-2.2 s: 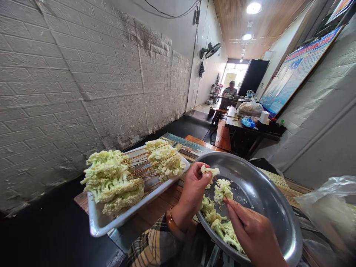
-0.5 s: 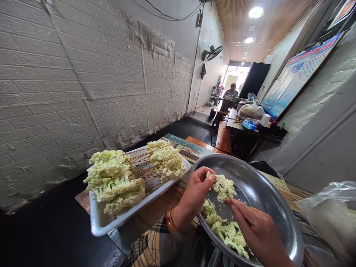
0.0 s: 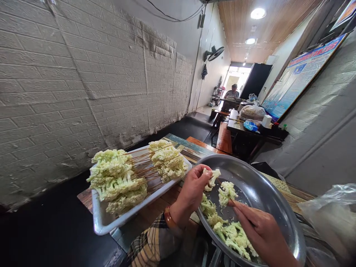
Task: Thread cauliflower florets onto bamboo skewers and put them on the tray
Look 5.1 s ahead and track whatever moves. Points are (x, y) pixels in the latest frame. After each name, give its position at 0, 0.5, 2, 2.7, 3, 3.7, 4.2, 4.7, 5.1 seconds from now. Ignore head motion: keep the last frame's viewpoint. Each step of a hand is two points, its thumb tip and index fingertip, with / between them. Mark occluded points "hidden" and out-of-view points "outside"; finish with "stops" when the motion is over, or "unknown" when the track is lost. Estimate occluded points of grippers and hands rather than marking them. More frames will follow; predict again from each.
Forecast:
bamboo skewer with cauliflower florets: (227, 194) (227, 196) (229, 196) (228, 193) (227, 192) (226, 192) (227, 192) (242, 203) (226, 229)
cauliflower floret with pale stem: (212, 176) (214, 178) (217, 178) (218, 181) (219, 180) (216, 179) (218, 180) (236, 196) (218, 217)
left hand: (214, 173)/(212, 175) (215, 175)/(213, 177) (219, 177)/(215, 177) (222, 180)/(218, 180) (220, 174)/(220, 175) (222, 176)/(217, 187) (224, 178)/(219, 186) (239, 185)/(239, 191) (229, 216)/(222, 211)
right hand: (236, 212)/(226, 204) (235, 216)/(225, 209) (235, 211)/(225, 212) (234, 207)/(227, 215) (233, 206)/(228, 216) (234, 207)/(223, 204) (234, 206)/(223, 206) (252, 223)/(237, 227) (235, 258)/(218, 256)

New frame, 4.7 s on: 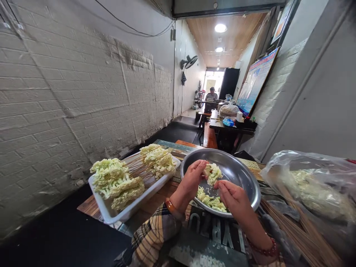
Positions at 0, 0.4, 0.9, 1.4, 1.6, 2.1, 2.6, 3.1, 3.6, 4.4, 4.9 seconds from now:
bamboo skewer with cauliflower florets: (214, 175) (203, 191) (200, 195) (248, 167) (243, 169) (246, 169) (239, 173) (230, 178) (227, 179) (224, 180) (223, 182)
cauliflower floret with pale stem: (207, 169) (196, 182) (196, 189) (242, 159) (238, 162) (242, 161) (233, 166) (223, 172) (222, 174) (218, 176) (216, 177)
small cauliflower floret: hidden (221, 181) (221, 181) (221, 181) (221, 181) (225, 170) (230, 160) (221, 160) (223, 165) (217, 162) (218, 165)
left hand: (207, 161)/(210, 167) (201, 179)/(199, 180) (203, 187)/(200, 187) (217, 173)/(217, 171) (218, 183)/(223, 180) (229, 176)/(227, 174) (230, 161)/(227, 158) (224, 160)/(218, 158) (219, 161)/(223, 160) (216, 164)/(213, 166) (217, 165)/(216, 168)
right hand: (219, 184)/(213, 191) (208, 203)/(200, 209) (206, 210)/(196, 219) (253, 174)/(243, 180) (248, 174)/(239, 180) (251, 176)/(242, 181) (246, 182)/(236, 187) (236, 187)/(229, 193) (233, 188)/(227, 197) (229, 190)/(223, 197) (228, 192)/(222, 194)

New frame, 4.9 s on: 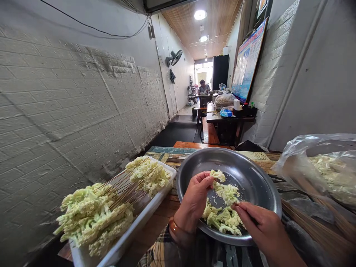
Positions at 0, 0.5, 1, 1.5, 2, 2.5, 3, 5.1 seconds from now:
small cauliflower floret: (217, 176) (217, 176) (217, 176) (216, 175) (217, 177) (219, 179) (221, 183) (214, 177)
left hand: (217, 177)/(216, 179) (218, 179)/(217, 180) (216, 177)/(215, 180) (216, 179)/(213, 182) (217, 181)/(217, 186) (220, 185)/(215, 189) (214, 175)/(219, 180) (211, 177)/(210, 172)

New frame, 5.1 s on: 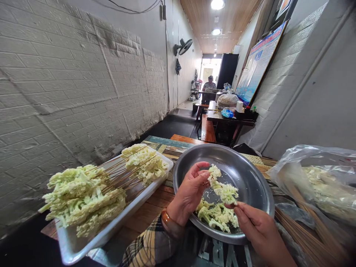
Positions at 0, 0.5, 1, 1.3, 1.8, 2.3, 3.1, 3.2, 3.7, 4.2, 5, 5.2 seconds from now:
left hand: (212, 173)/(210, 168) (216, 175)/(214, 176) (216, 175)/(215, 177) (214, 174)/(214, 179) (211, 171)/(211, 171) (214, 174)/(212, 177) (214, 176)/(212, 180) (214, 177)/(211, 180) (211, 179)/(211, 181) (208, 179)/(209, 182) (211, 179)/(213, 184) (212, 179)/(214, 184)

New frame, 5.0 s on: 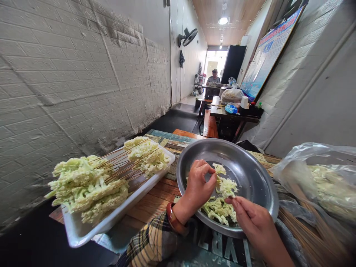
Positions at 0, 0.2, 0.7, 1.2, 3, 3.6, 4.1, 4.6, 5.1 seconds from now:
bamboo skewer with cauliflower florets: (227, 188) (228, 188) (229, 186) (227, 187) (222, 184) (225, 179) (213, 193) (186, 206) (189, 214)
small cauliflower floret: (219, 170) (219, 170) (221, 168) (220, 169) (214, 171) (218, 168) (208, 178) (182, 192) (183, 198)
left hand: (213, 174)/(215, 178) (213, 173)/(215, 179) (216, 174)/(216, 174) (213, 173)/(215, 175) (215, 170)/(212, 178) (218, 163)/(216, 166) (186, 194)/(191, 189) (155, 222)/(165, 215) (154, 226)/(164, 218)
right hand: (232, 201)/(224, 207) (232, 201)/(225, 208) (233, 201)/(224, 205) (232, 203)/(223, 205) (231, 199)/(224, 199) (234, 201)/(228, 195) (223, 230)/(210, 222) (193, 253)/(184, 251) (197, 266)/(185, 262)

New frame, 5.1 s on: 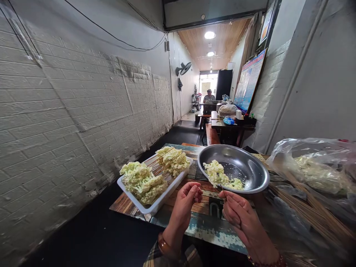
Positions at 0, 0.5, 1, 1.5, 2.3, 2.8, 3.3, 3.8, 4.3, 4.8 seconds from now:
bamboo skewer with cauliflower florets: (216, 175) (218, 177) (211, 188) (212, 192) (216, 191) (218, 192) (221, 189) (255, 158) (246, 158) (247, 160)
small cauliflower floret: (212, 168) (215, 169) (203, 183) (209, 182) (211, 183) (213, 183) (216, 180) (249, 153) (241, 155) (242, 156)
left hand: (198, 185)/(200, 186) (198, 186)/(200, 187) (197, 178)/(201, 176) (208, 179)/(207, 183) (213, 180)/(212, 185) (214, 182)/(213, 187) (218, 180)/(216, 184) (222, 158)/(220, 156) (218, 172)/(223, 171) (220, 165)/(224, 167)
right hand: (225, 195)/(219, 199) (225, 198)/(220, 193) (219, 211)/(214, 209) (222, 214)/(215, 210) (223, 211)/(215, 205) (224, 204)/(217, 208) (227, 199)/(221, 209) (261, 167)/(253, 169) (252, 166)/(246, 168) (255, 166)/(248, 169)

